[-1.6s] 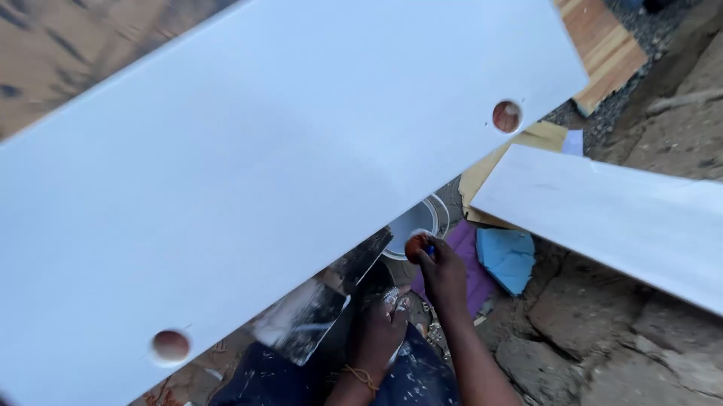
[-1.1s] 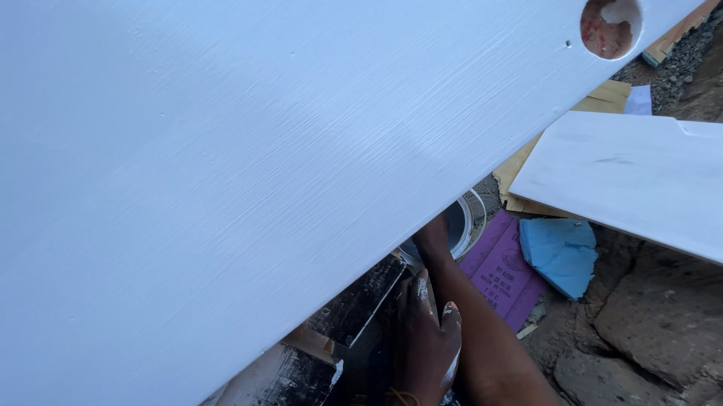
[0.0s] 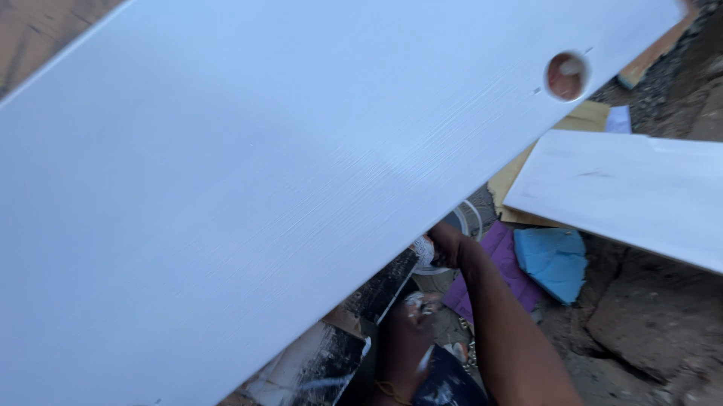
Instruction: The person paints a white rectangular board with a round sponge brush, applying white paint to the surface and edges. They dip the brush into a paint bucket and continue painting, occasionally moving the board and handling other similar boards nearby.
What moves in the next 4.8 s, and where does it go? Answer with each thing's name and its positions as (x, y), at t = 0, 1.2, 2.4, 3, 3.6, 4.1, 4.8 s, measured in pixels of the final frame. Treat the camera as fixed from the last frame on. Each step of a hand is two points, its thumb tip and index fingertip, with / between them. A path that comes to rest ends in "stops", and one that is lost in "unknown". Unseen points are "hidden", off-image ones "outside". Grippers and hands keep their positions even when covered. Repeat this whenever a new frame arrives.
round sponge brush: (424, 249) (188, 120) (272, 130) outside outside (235, 105) outside
left hand: (432, 310)/(439, 299) (321, 405)/(327, 365) outside/(293, 398) outside (243, 240)/(277, 271) outside unknown
right hand: (432, 235)/(432, 236) (176, 115)/(201, 96) (270, 121)/(294, 127) outside outside (229, 89)/(262, 99) outside

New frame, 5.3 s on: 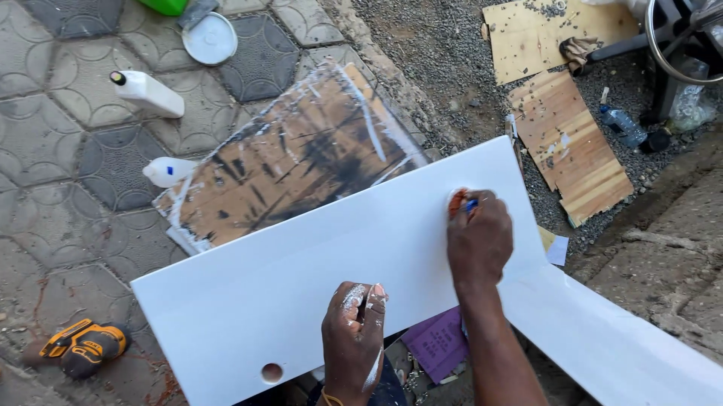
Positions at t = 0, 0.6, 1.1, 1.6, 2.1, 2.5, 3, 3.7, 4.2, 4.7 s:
round sponge brush: (461, 204) (406, 213) (190, 294) (228, 265) (437, 180) (549, 137) (554, 257) outside outside outside
white board with two holes: (345, 276) (345, 276) (345, 276) (345, 276) (345, 276) (345, 276) (345, 276) (345, 276) (345, 276) (354, 290)
left hand: (375, 290)/(380, 305) (335, 301)/(343, 317) (152, 370)/(172, 383) (173, 359)/(198, 365) (360, 301)/(368, 311) (405, 292)/(412, 301) (453, 339)/(457, 339) outside outside/(300, 388) (295, 348)/(293, 347)
right hand: (464, 207)/(471, 200) (410, 207)/(420, 208) (185, 300)/(204, 289) (234, 278)/(232, 265) (441, 183)/(449, 175) (552, 131)/(556, 130) (562, 242)/(573, 253) outside outside outside

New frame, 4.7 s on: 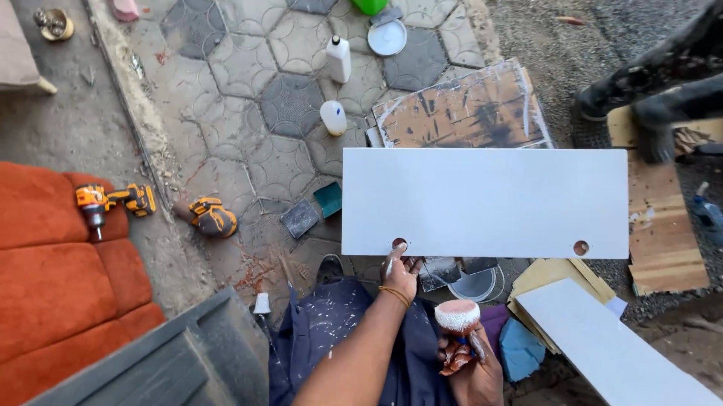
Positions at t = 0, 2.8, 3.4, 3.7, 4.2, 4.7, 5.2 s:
round sponge brush: (456, 319) (139, 46) outside outside outside outside outside
white board with two holes: (485, 203) outside outside outside outside outside outside
left hand: (405, 246)/(401, 247) (24, 84)/(64, 75) outside outside outside outside outside
right hand: (474, 331)/(462, 311) (150, 50)/(162, 35) outside outside outside outside outside

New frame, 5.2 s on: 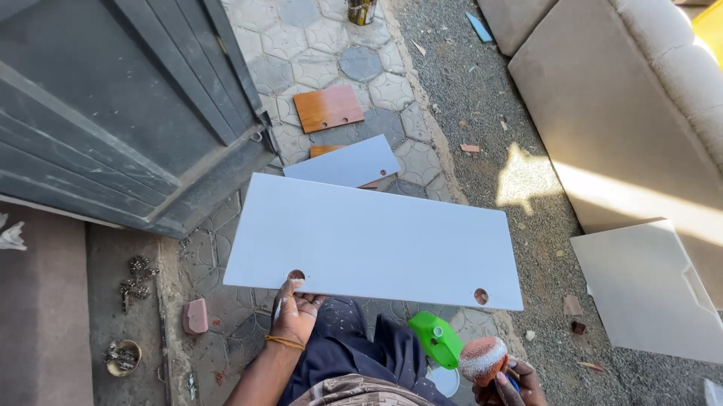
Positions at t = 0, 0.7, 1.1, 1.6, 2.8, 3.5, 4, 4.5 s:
round sponge brush: (485, 361) (448, 125) (482, 39) outside (368, 48) (330, 77) (330, 79) (338, 77)
white board with two holes: (376, 241) (411, 131) (421, 64) (398, 26) (350, 74) (330, 105) (332, 113) (333, 102)
left hand: (299, 282)/(296, 286) (353, 156)/(347, 157) (394, 101)/(394, 101) (389, 68)/(394, 73) (348, 98)/(351, 105) (316, 128)/(316, 134) (313, 135)/(311, 142) (328, 113)/(329, 112)
right hand: (500, 376)/(505, 362) (463, 124)/(461, 122) (494, 33)/(489, 29) outside (371, 43)/(370, 44) (331, 73)/(328, 74) (331, 74)/(329, 75) (338, 71)/(337, 72)

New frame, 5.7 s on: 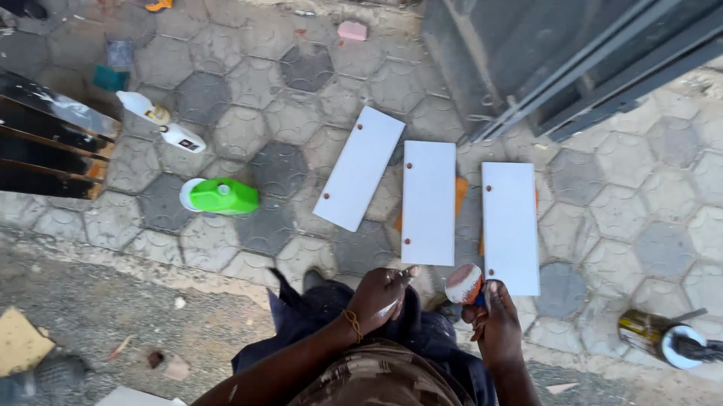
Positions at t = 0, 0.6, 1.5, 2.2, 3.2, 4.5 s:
round sponge brush: (465, 285) (241, 203) outside outside outside outside
left hand: (419, 269)/(390, 318) (189, 201)/(197, 206) outside outside outside outside
right hand: (494, 283)/(476, 292) (254, 189)/(258, 193) outside outside outside outside

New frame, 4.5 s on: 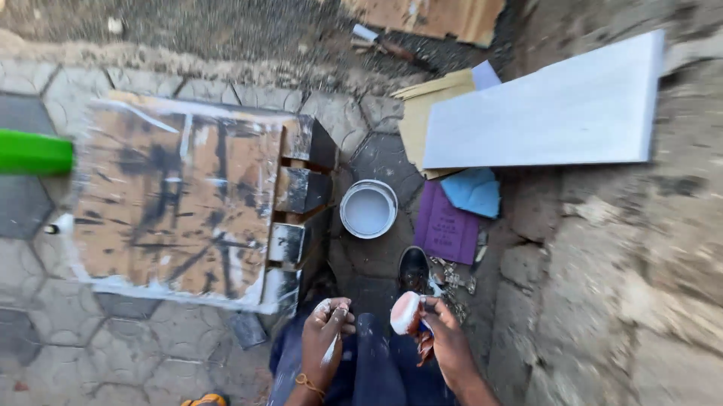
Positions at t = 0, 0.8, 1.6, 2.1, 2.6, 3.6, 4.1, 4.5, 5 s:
round sponge brush: (408, 314) (368, 223) (403, 241) (420, 238) (607, 104) (665, 256) (353, 264) (307, 236) (334, 200)
white board with recessed edge: (542, 113) (542, 113) (542, 113) (542, 113) (518, 119) (560, 116) (275, 195) (216, 215) (192, 219)
left hand: (342, 304)/(350, 305) (333, 241)/(358, 237) (357, 255)/(369, 253) (440, 243)/(442, 230) (629, 126)/(613, 129) outside/(704, 274) (389, 287)/(384, 289) (324, 253)/(317, 247) (337, 218)/(328, 211)
right hand: (421, 308)/(415, 304) (372, 221)/(369, 219) (402, 239)/(407, 247) (430, 258)/(431, 246) (627, 126)/(625, 144) (650, 270)/(655, 300) (393, 282)/(389, 266) (338, 282)/(340, 269) (369, 214)/(352, 214)

